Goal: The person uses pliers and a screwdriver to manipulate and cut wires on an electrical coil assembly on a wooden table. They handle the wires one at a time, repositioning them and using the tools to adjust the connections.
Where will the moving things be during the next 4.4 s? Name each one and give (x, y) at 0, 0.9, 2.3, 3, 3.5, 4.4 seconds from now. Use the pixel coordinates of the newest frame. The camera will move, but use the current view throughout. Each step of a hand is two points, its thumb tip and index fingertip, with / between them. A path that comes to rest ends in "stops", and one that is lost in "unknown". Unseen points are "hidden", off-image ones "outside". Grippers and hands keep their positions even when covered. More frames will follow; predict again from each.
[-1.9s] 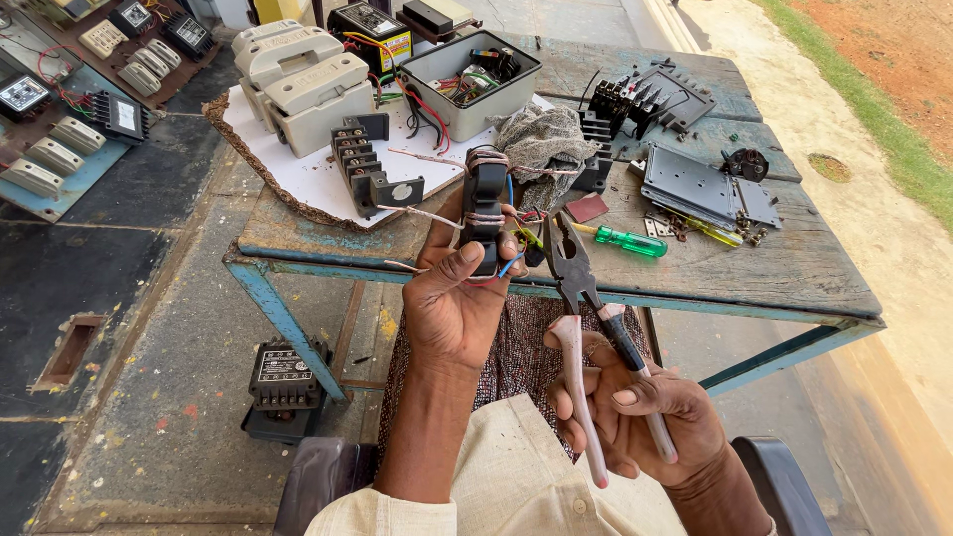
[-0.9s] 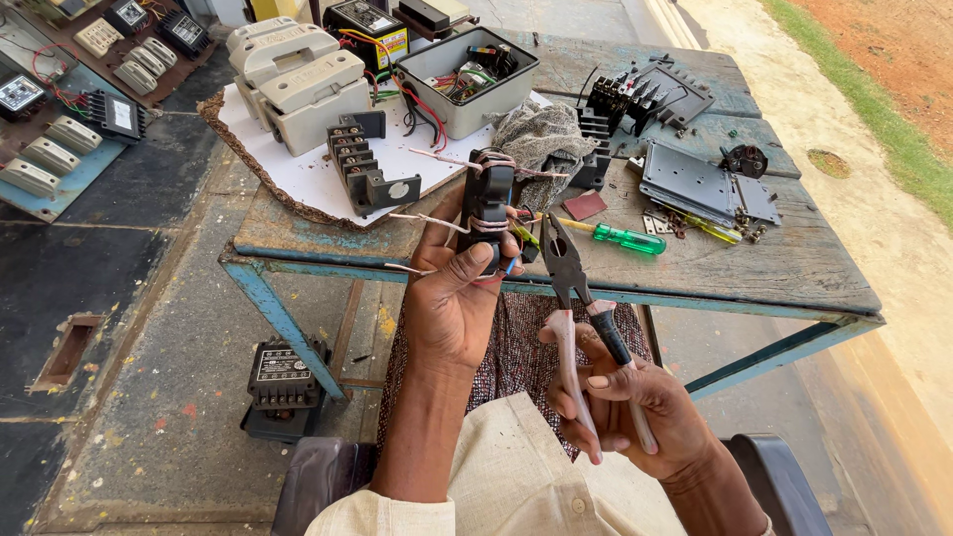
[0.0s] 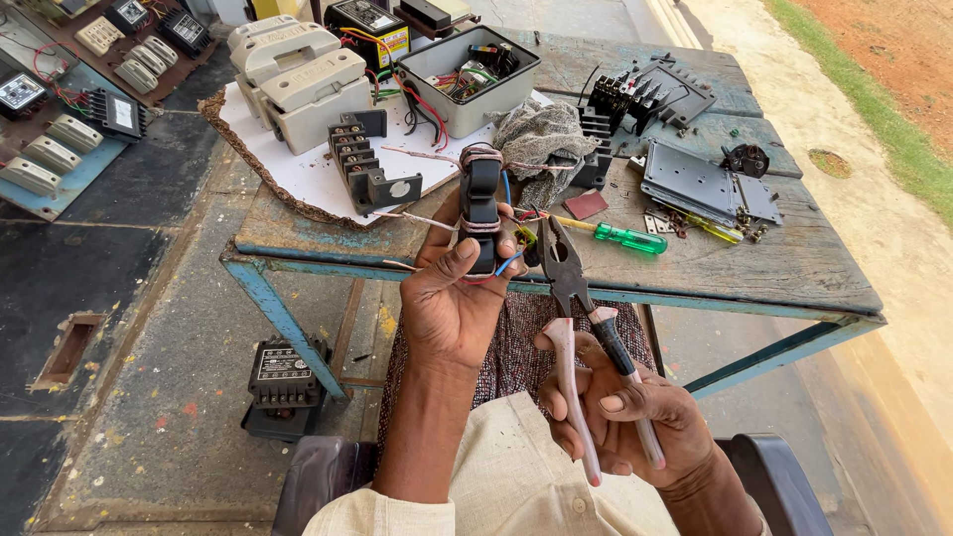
black coil assembly with wires: (479, 213) (487, 213) (501, 212) (489, 213) (492, 213) (498, 214)
left hand: (471, 247)/(473, 183) (468, 244)/(480, 185) (496, 249)/(488, 182) (468, 238)/(487, 187) (480, 242)/(485, 183) (487, 238)/(489, 185)
right hand: (613, 402)/(539, 338) (607, 405)/(547, 335) (621, 403)/(552, 341) (627, 405)/(555, 341) (631, 395)/(561, 344) (630, 395)/(562, 336)

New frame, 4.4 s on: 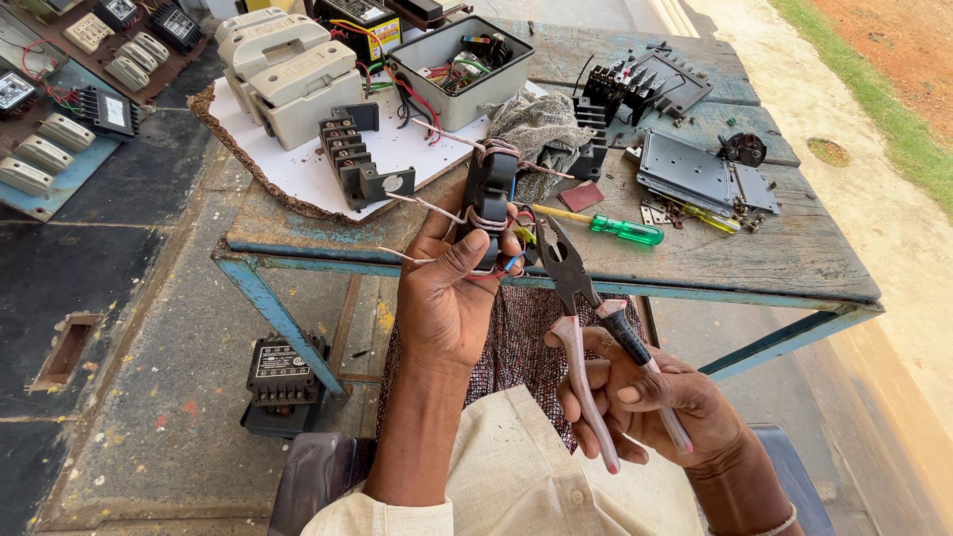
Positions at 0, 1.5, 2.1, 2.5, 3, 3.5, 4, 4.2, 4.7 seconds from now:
black coil assembly with wires: (490, 208) (490, 209) (493, 207) (499, 212) (483, 212) (495, 215) (512, 220) (515, 226) (524, 237)
pliers with pink and black handles: (588, 319) (583, 320) (586, 318) (580, 315) (596, 313) (612, 320) (616, 326) (620, 333) (629, 344)
left hand: (478, 233)/(481, 179) (495, 233)/(484, 190) (511, 239)/(487, 178) (517, 245)/(492, 183) (464, 214)/(467, 191) (476, 218)/(476, 189) (492, 221)/(497, 197) (494, 225)/(504, 203) (502, 236)/(516, 207)
right hand: (626, 390)/(557, 331) (623, 380)/(552, 333) (618, 371)/(561, 336) (605, 359)/(559, 325) (615, 376)/(594, 317) (658, 382)/(612, 324) (666, 385)/(612, 334) (664, 394)/(619, 344) (683, 405)/(630, 351)

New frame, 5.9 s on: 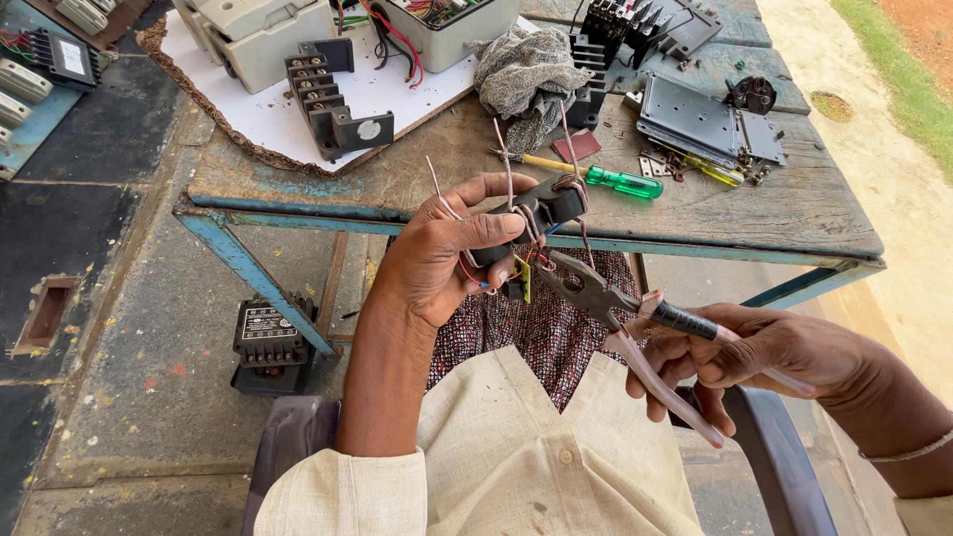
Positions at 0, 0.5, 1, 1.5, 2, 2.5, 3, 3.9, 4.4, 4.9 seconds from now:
black coil assembly with wires: (527, 219) (512, 204) (507, 198) (506, 197) (517, 201) (524, 204) (525, 199) (528, 195) (528, 199) (531, 204)
pliers with pink and black handles: (636, 323) (632, 314) (627, 316) (623, 315) (634, 321) (632, 320) (638, 311) (666, 268) stops
left hand: (514, 224)/(530, 189) (496, 194)/(508, 173) (492, 186)/(502, 166) (490, 185)/(503, 169) (503, 188)/(517, 170) (513, 189)/(526, 179) (516, 179)/(530, 172) (512, 176)/(528, 167) (513, 180)/(527, 179) (517, 184)/(534, 182)
right hand: (702, 361)/(630, 341) (683, 375)/(627, 325) (649, 375)/(633, 310) (633, 373)/(638, 314) (654, 378)/(622, 306) (652, 380)/(617, 315) (645, 362)/(627, 280) (703, 324)/(704, 225) (704, 310)/(707, 230) (711, 307)/(702, 238)

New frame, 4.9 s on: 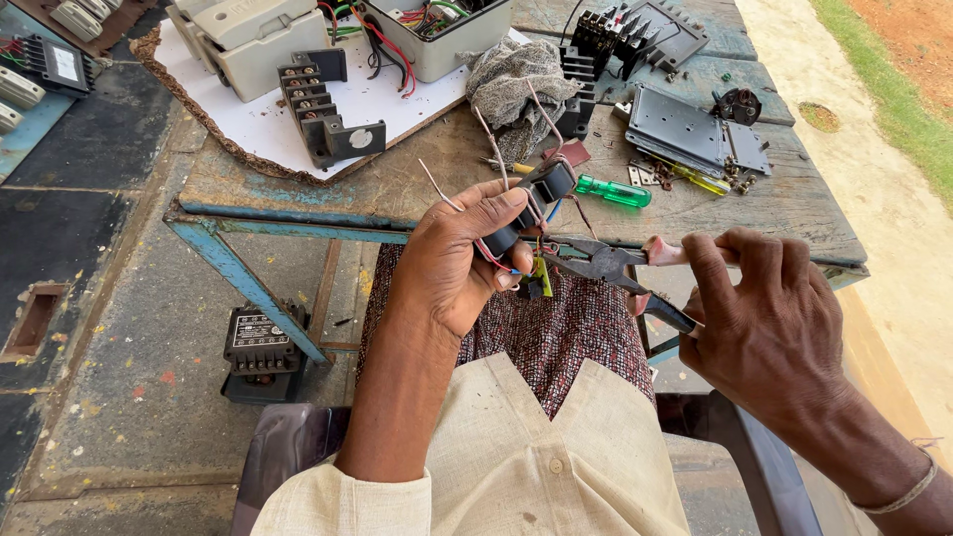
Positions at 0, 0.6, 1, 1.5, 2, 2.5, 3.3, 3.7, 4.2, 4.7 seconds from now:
black coil assembly with wires: (524, 210) (531, 214) (531, 218) (523, 211) (522, 210) (526, 212) (526, 215) (510, 196) stops
pliers with pink and black handles: (654, 278) (657, 283) (654, 286) (659, 282) (656, 279) (659, 279) (657, 277) (649, 292) (632, 306) (629, 307)
left hand: (510, 190)/(527, 188) (516, 194)/(534, 191) (515, 197)/(533, 201) (506, 190)/(524, 193) (505, 189)/(526, 194) (509, 192)/(531, 196) (508, 196)/(529, 195) (490, 180)/(509, 170) (489, 180)/(507, 162) (498, 188)/(512, 159)
right hand: (702, 313)/(693, 245) (702, 319)/(700, 243) (702, 330)/(689, 248) (705, 329)/(700, 240) (700, 321)/(704, 237) (707, 308)/(707, 245) (717, 311)/(705, 233) (662, 348)/(663, 276) (638, 355)/(636, 296) (632, 361)/(635, 306)

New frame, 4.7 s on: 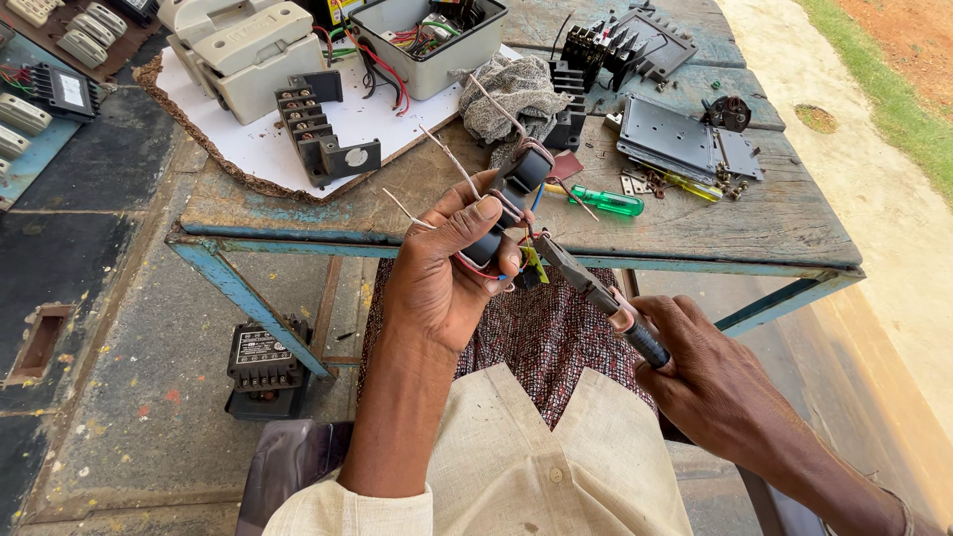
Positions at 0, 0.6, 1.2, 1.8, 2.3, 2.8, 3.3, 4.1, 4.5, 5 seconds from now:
pliers with pink and black handles: (622, 314) (633, 336) (630, 333) (629, 336) (625, 333) (622, 332) (640, 296) (638, 287) stops
left hand: (486, 202)/(501, 173) (483, 232)/(512, 186) (489, 213)/(508, 182) (502, 216)/(519, 187) (479, 206)/(495, 185) (485, 205)/(504, 183) (480, 200)/(499, 183) (483, 199)/(491, 183) (482, 201)/(494, 182) (490, 203)/(501, 178)
right hand: (626, 367)/(629, 313) (622, 375)/(633, 367) (622, 373)/(631, 343) (621, 375)/(617, 368) (628, 389)/(628, 330) (617, 383)/(610, 340) (633, 349)/(679, 256) (638, 334)/(687, 249) (631, 323)/(685, 251) (650, 321)/(679, 252)

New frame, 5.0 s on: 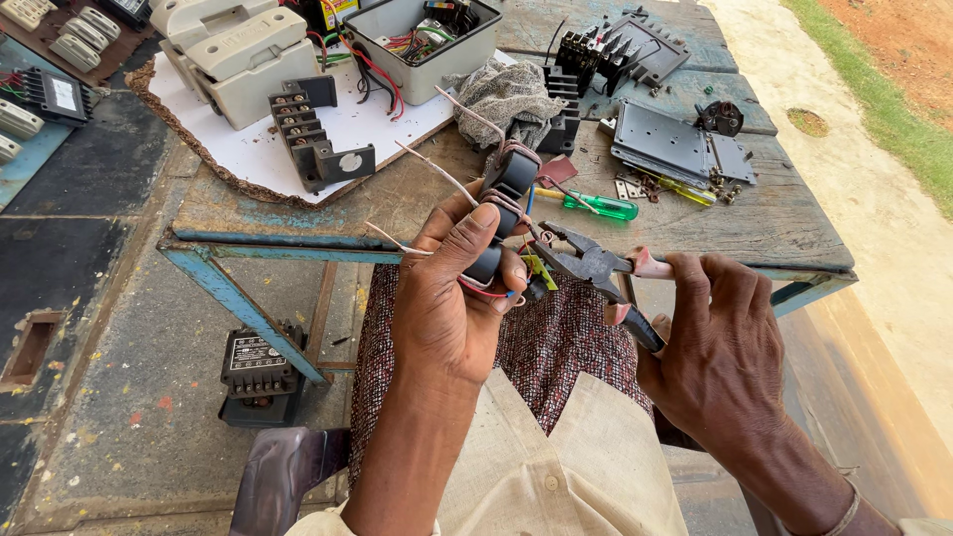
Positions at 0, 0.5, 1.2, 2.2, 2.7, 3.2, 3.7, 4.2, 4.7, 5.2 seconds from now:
black coil assembly with wires: (499, 217) (501, 220) (501, 221) (488, 220) (495, 229) (499, 232) (501, 233) (477, 229) (452, 217) (458, 217)
pliers with pink and black handles: (634, 290) (636, 290) (637, 289) (625, 322) (627, 332) (626, 340) (622, 338) (639, 337) (614, 263) (562, 223)
left hand: (484, 210)/(494, 185) (484, 211)/(494, 188) (485, 214)/(495, 187) (471, 225)/(480, 177) (482, 230)/(490, 182) (482, 241)/(497, 186) (482, 242)/(499, 190) (460, 237)/(475, 181) (435, 225)/(444, 176) (438, 221)/(453, 178)
right hand: (643, 326)/(672, 257) (628, 323)/(677, 258) (620, 320)/(668, 256) (626, 373)/(628, 310) (616, 372)/(625, 358) (613, 378)/(613, 364) (610, 379)/(602, 354) (635, 385)/(622, 323) (615, 312)/(629, 283) (550, 261)/(565, 195)

